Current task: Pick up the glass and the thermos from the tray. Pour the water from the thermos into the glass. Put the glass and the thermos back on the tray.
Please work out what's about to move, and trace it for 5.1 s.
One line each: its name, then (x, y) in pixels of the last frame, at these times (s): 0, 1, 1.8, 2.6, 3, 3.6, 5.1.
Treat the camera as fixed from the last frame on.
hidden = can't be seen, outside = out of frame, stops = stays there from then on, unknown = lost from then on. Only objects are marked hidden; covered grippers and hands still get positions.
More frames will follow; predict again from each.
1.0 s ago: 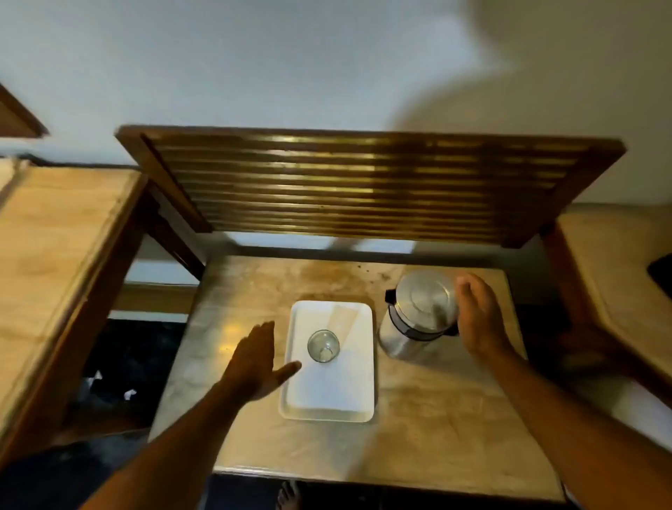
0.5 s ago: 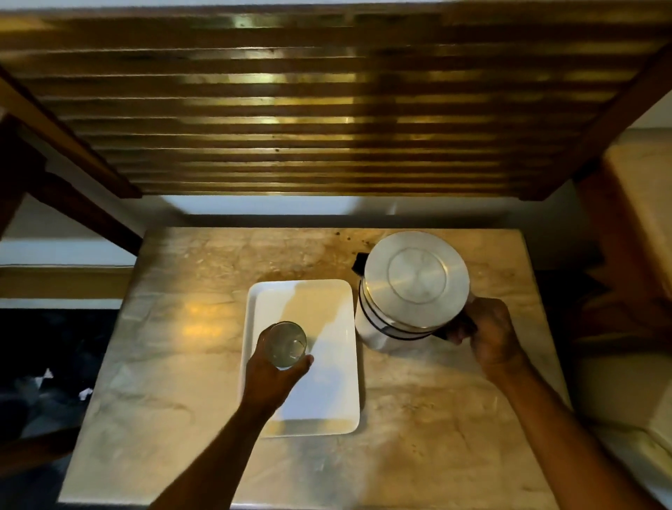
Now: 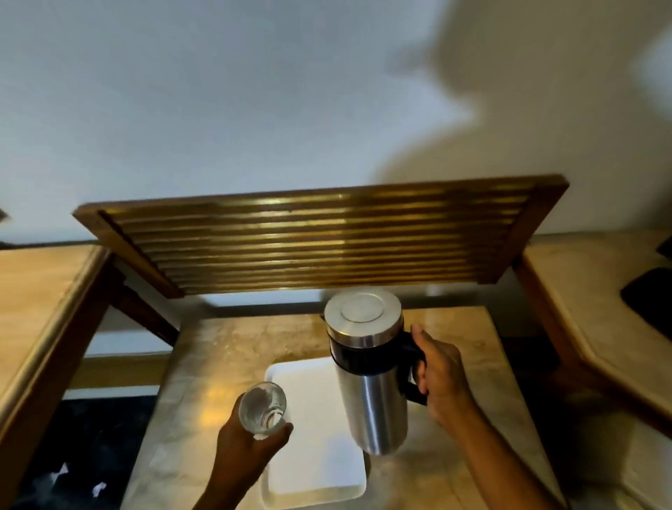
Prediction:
clear drinking glass: (264, 411) hidden hidden hidden hidden hidden (322, 409)
steel thermos with blue handle: (370, 373) hidden hidden hidden hidden hidden (405, 380)

